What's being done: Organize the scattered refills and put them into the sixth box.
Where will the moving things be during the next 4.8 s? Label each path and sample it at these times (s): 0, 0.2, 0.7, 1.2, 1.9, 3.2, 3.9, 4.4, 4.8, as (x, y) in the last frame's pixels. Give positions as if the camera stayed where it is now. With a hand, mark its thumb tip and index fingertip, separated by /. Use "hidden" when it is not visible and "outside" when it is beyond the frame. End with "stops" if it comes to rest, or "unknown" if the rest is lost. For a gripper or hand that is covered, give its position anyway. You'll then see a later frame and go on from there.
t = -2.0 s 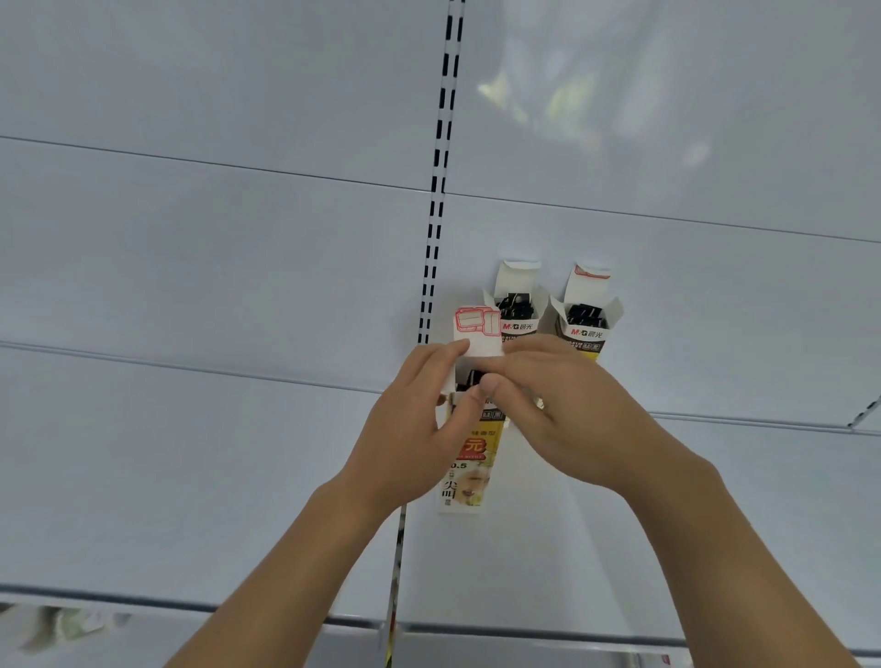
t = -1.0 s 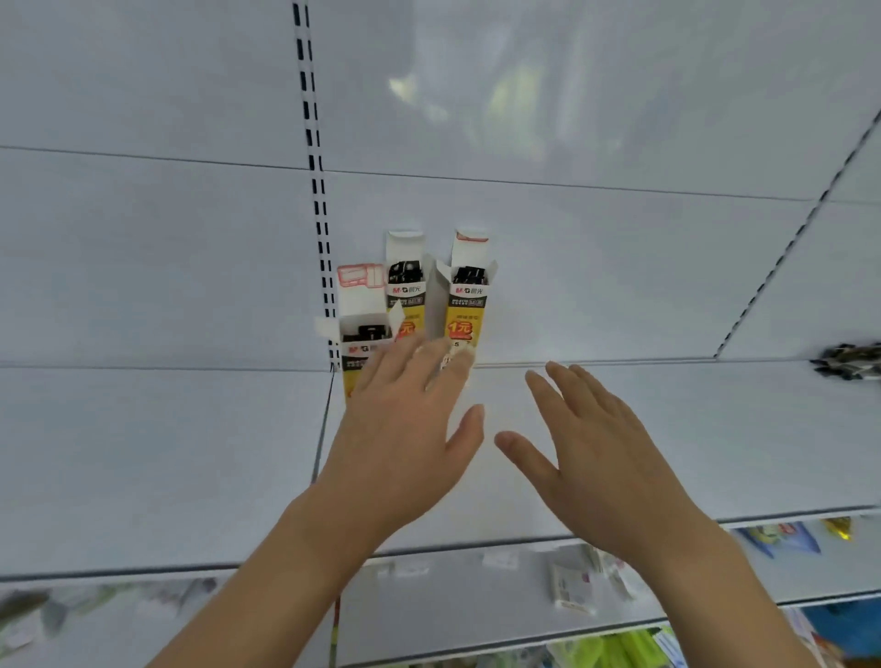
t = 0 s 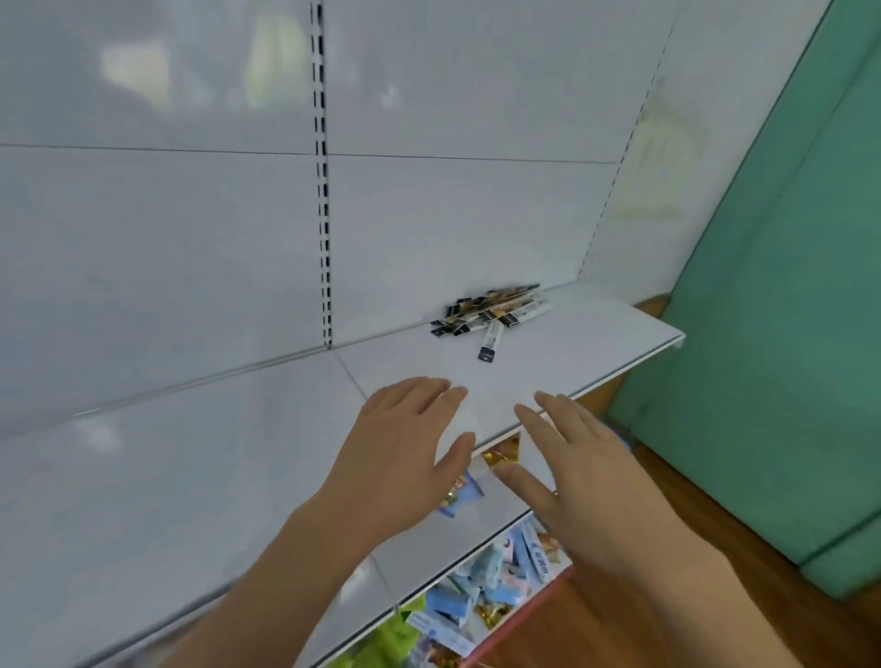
bunch of packaged pen refills: hidden hidden hidden hidden (519, 320) (529, 329) (525, 333) (518, 338) (518, 322)
left hand: (466, 437)/(457, 399) (512, 390)/(502, 365) (588, 347)/(569, 330) (577, 327)/(551, 315) (524, 338)/(515, 320) (525, 312)/(531, 317) (523, 313)/(526, 320) (516, 318)/(518, 325) (515, 305)/(518, 302)
right hand: (500, 458)/(518, 396) (549, 401)/(562, 354) (610, 358)/(606, 326) (606, 326)/(581, 311) (545, 325)/(540, 328) (538, 315)/(529, 319) (531, 315)/(521, 312) (518, 321)/(522, 321) (540, 305)/(540, 294)

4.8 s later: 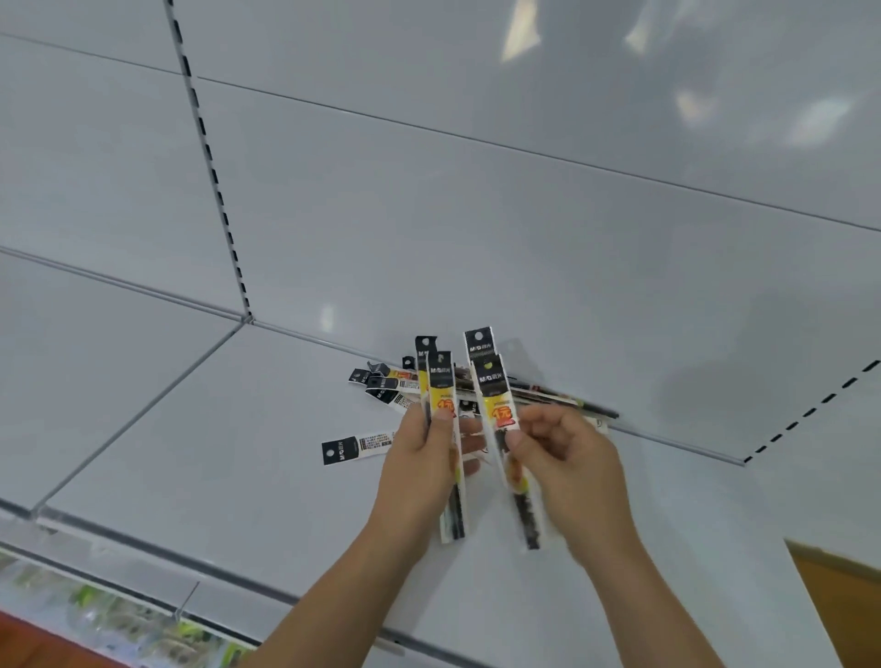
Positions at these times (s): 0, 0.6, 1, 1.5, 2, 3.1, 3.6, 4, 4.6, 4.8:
bunch of packaged pen refills: (443, 438) (442, 418) (361, 410) (346, 419) (357, 417) (400, 424) (436, 412) (481, 413) (476, 434) (494, 435)
bunch of packaged pen refills: hidden hidden hidden hidden (512, 391) (520, 390) (585, 379) (601, 430) (615, 468) (609, 465)
left hand: (443, 410)/(462, 410) (470, 427)/(475, 435) (405, 407)/(390, 437) (357, 393)/(367, 421) (368, 391)/(383, 409) (414, 393)/(423, 422) (453, 387)/(459, 417) (510, 417)/(497, 452) (518, 454)/(500, 469) (528, 459)/(512, 471)
right hand: (514, 443)/(518, 424) (519, 431)/(514, 426) (433, 451)/(424, 428) (442, 435)/(451, 434) (479, 447)/(481, 442) (532, 408)/(525, 392) (565, 389)/(552, 382) (543, 445)/(555, 421) (563, 461)/(577, 458) (560, 454)/(577, 450)

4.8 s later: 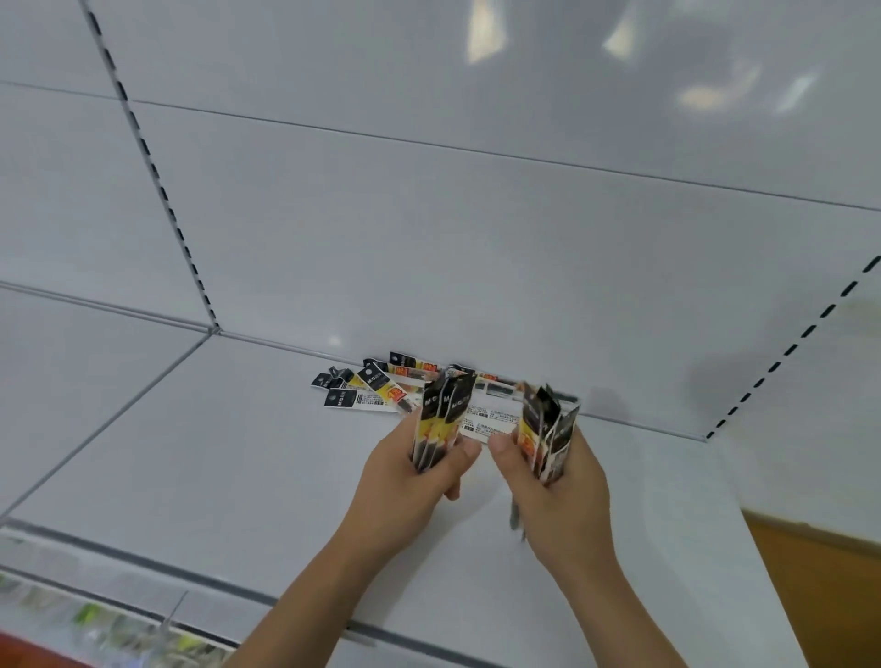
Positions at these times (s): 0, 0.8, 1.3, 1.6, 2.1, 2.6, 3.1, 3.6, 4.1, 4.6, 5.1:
bunch of packaged pen refills: (440, 424) (425, 461) (196, 483) outside outside outside outside outside outside outside outside
bunch of packaged pen refills: (542, 443) (552, 477) (294, 497) outside outside outside outside outside outside outside outside
left hand: (471, 444)/(457, 457) (462, 488)/(442, 523) (195, 522)/(199, 540) outside outside outside outside outside outside outside outside
right hand: (497, 437)/(516, 432) (500, 472)/(524, 521) (288, 543)/(292, 531) outside outside outside outside outside outside outside outside

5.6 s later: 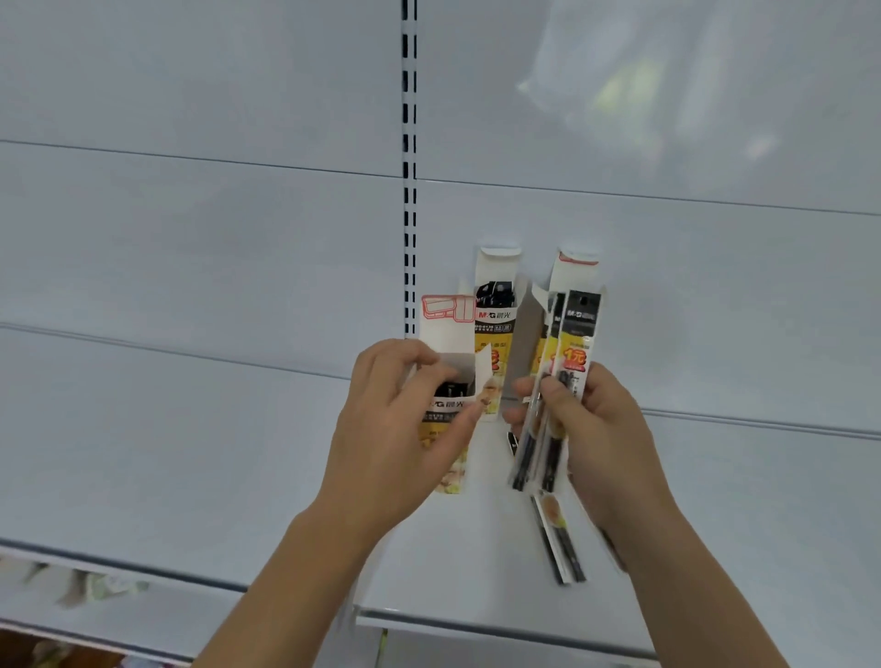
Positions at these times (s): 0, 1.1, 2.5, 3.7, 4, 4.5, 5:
bunch of packaged pen refills: (557, 386) (458, 298) (440, 359) hidden hidden hidden hidden
pair of packaged pen refills: (553, 523) (553, 523) (553, 523) (553, 523) (545, 498) (579, 337) (492, 268)
left hand: (468, 408)/(453, 380) (447, 423)/(443, 390) (453, 398)/(449, 327) (464, 404)/(460, 325) (466, 404)/(459, 326) (458, 399)/(453, 363) (448, 405)/(442, 395)
right hand: (554, 383)/(538, 374) (448, 303)/(441, 304) (443, 371)/(434, 353) (530, 421)/(531, 419) (524, 492)/(547, 484) (568, 322)/(562, 343) (495, 271)/(485, 282)

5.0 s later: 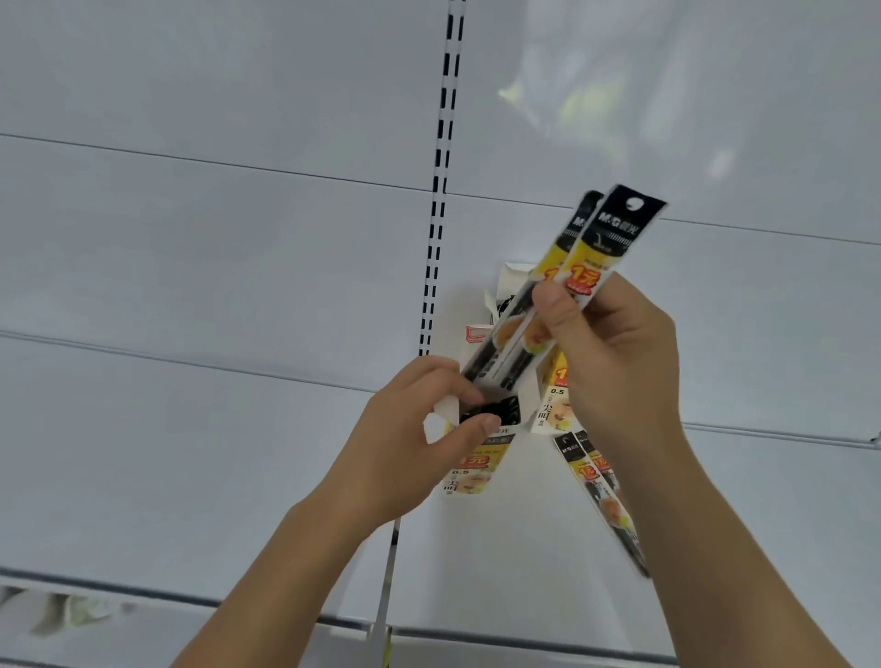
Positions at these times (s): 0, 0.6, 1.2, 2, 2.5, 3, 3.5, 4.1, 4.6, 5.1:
bunch of packaged pen refills: (603, 496) (603, 496) (603, 496) (604, 492) (616, 497) (593, 491) (750, 300) (558, 343) (535, 382) (525, 400)
pair of packaged pen refills: (557, 289) (496, 372) (488, 387) hidden hidden hidden hidden hidden hidden hidden
left hand: (489, 420)/(480, 409) (491, 417)/(452, 370) (486, 405)/(472, 352) (543, 405)/(531, 363) (539, 405)/(527, 363) (537, 406)/(525, 362) (535, 412)/(523, 393) (537, 425)/(526, 411) (533, 419)/(506, 365) (533, 418)/(508, 356)
right hand: (547, 290)/(537, 300) (504, 345)/(495, 319) (519, 396)/(478, 374) (594, 491)/(610, 494) (616, 486)/(622, 494) (574, 494)/(592, 487) (734, 290)/(710, 291) (541, 353)/(525, 346) (552, 374)/(530, 362) (549, 391)/(505, 386)

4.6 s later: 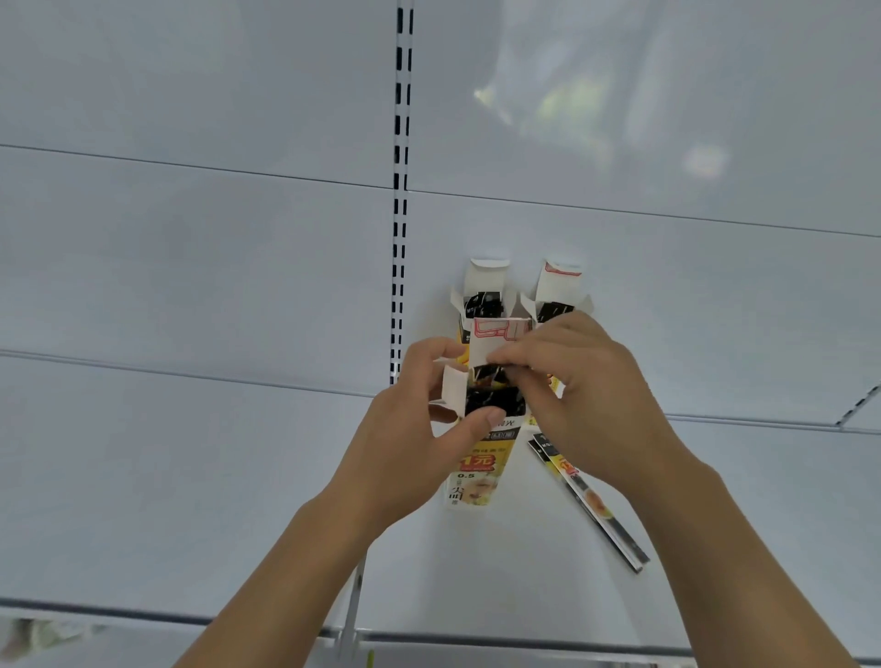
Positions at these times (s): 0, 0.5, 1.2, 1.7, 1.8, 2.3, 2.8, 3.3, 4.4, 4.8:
bunch of packaged pen refills: (493, 377) (480, 397) hidden hidden hidden hidden hidden hidden hidden hidden
pair of packaged pen refills: (588, 500) (588, 500) (588, 500) (587, 497) (589, 493) (595, 509) (715, 295) (518, 320) (485, 401) (480, 406)
left hand: (497, 415)/(467, 361) (495, 414)/(472, 352) (494, 416)/(489, 364) (512, 420)/(498, 367) (519, 422)/(502, 366) (519, 425)/(505, 383) (499, 425)/(487, 410) (496, 435)/(484, 414) (502, 431)/(469, 359) (495, 431)/(474, 357)
right hand: (517, 369)/(494, 358) (511, 386)/(471, 383) (514, 377)/(477, 394) (575, 474)/(592, 484) (570, 480)/(586, 485) (564, 493)/(576, 494) (665, 285)/(645, 303) (514, 324)/(507, 327) (518, 397)/(465, 393) (512, 392)/(479, 399)

